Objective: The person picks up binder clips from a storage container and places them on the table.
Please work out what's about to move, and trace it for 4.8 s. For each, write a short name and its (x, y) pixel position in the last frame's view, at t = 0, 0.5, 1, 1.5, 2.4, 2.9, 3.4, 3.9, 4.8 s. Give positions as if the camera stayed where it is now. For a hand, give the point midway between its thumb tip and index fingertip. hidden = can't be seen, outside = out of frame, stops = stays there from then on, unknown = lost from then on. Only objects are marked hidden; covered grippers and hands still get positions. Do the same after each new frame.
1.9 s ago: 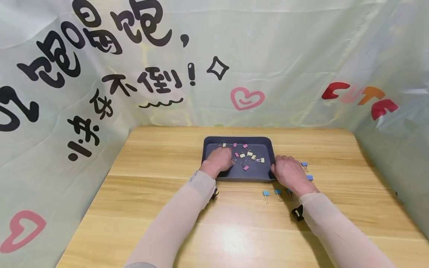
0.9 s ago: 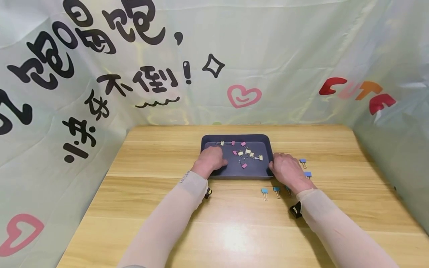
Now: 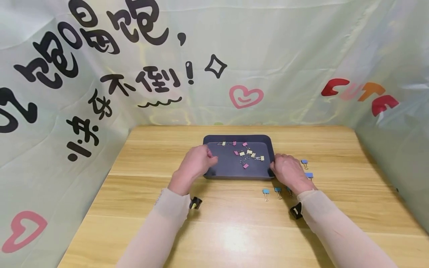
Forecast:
left hand: (215, 162) (227, 195) (239, 196) (243, 197) (247, 196) (240, 174) (252, 162) (249, 166) (248, 166)

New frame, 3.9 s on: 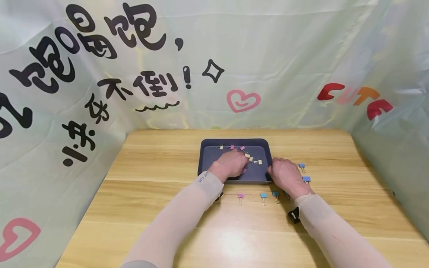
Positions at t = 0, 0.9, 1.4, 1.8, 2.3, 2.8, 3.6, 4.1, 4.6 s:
left hand: (246, 170) (245, 170) (242, 170) (227, 180) (227, 198) (231, 199) (232, 200) (224, 182) (231, 155)

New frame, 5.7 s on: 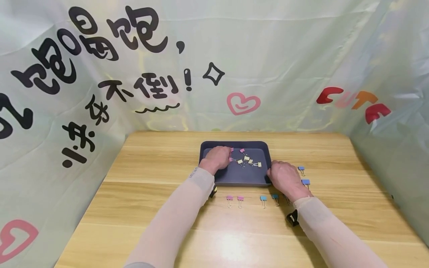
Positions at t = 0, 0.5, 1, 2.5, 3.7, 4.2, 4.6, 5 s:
pink binder clip: (231, 159) hidden hidden hidden hidden hidden hidden (219, 197)
left hand: (233, 159) (226, 156) (226, 159) (224, 161) (219, 201) (220, 201) (221, 200) (222, 175)

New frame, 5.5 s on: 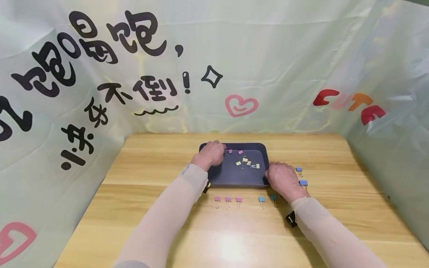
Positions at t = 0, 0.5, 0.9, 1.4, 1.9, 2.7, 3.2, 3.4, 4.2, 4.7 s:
pink binder clip: (231, 151) (230, 151) (228, 156) hidden hidden hidden hidden hidden hidden (207, 198)
left hand: (228, 151) (229, 154) (226, 158) (231, 158) (230, 157) (209, 169) (202, 198) (206, 199) (207, 200) (214, 163)

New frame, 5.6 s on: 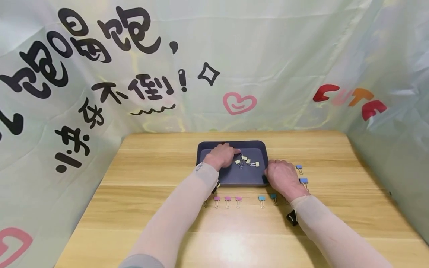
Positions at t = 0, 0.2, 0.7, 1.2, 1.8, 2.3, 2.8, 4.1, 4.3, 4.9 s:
pink binder clip: (239, 151) (236, 153) (228, 157) hidden hidden hidden hidden hidden hidden hidden
left hand: (239, 153) (236, 155) (231, 154) (227, 156) (226, 159) (217, 160) (192, 180) (196, 201) (195, 199) (228, 164)

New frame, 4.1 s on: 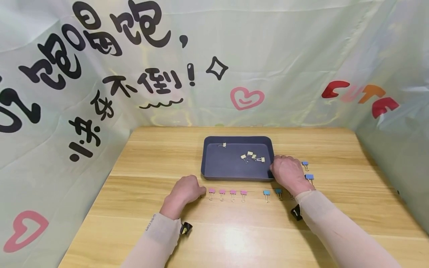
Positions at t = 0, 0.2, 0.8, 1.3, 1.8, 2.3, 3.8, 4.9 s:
left hand: (202, 194) (201, 191) (234, 158) (242, 156) (239, 154) (236, 157) (211, 164) (202, 205)

